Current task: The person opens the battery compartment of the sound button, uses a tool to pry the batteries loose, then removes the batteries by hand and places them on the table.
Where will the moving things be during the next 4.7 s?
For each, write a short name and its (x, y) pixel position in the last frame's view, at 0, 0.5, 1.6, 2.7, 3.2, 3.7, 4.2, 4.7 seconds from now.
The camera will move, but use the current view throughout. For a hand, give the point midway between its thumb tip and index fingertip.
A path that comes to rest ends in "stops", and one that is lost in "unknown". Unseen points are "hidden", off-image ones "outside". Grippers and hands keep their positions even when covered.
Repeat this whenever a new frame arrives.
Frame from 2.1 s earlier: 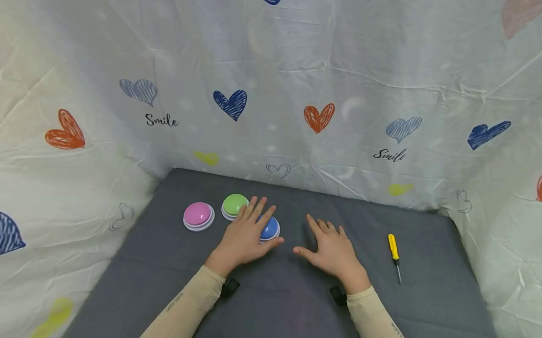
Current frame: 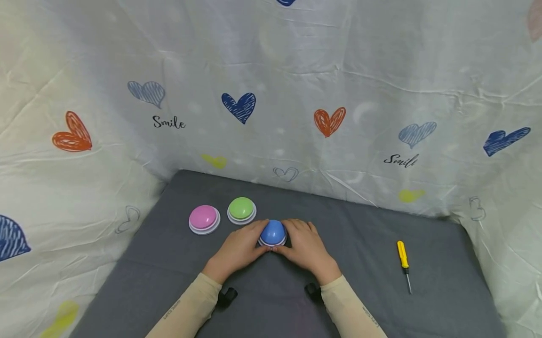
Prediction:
blue sound button with white base: (273, 234) (278, 239) (288, 248) (294, 252) (292, 257) (294, 258) stops
left hand: (255, 231) (259, 235) (271, 244) (277, 248) (274, 244) (275, 243) (277, 253) (278, 255)
right hand: (261, 232) (266, 237) (276, 247) (281, 249) (283, 253) stops

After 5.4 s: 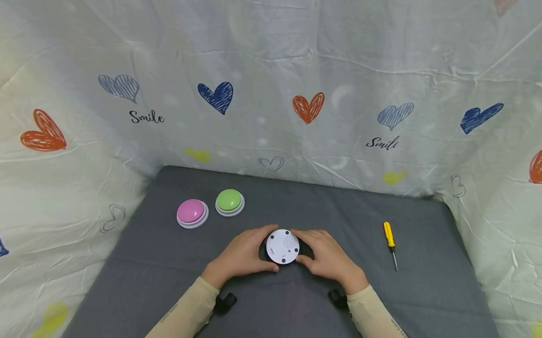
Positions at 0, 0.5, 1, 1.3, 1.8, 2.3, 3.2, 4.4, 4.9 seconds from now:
right hand: (276, 242) (277, 242) (269, 245) (269, 246) (269, 245) (268, 249) (266, 254) stops

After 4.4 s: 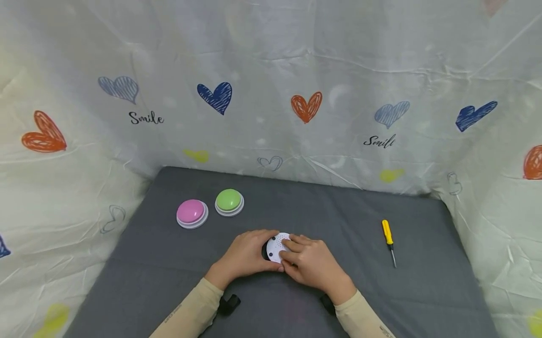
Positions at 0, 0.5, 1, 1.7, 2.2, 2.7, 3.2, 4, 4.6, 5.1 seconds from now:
small white battery cover: hidden hidden hidden hidden hidden (282, 253) (287, 243) (299, 249) (355, 231) (394, 218)
right hand: (264, 255) (266, 255) (267, 253) (265, 254) (260, 260) (264, 253) (274, 246) (280, 247) (334, 228) (373, 215)

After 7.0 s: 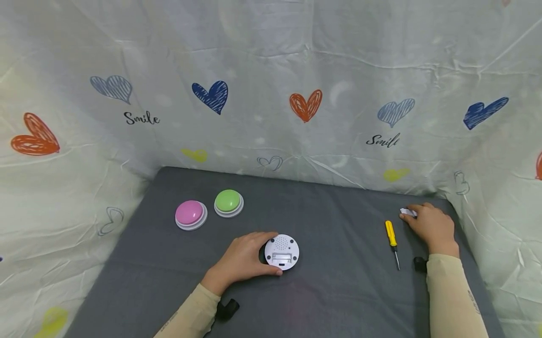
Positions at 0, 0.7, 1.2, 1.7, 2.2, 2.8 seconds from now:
right hand: (385, 210) (385, 209) (374, 213) (363, 223) (364, 228) (363, 221)

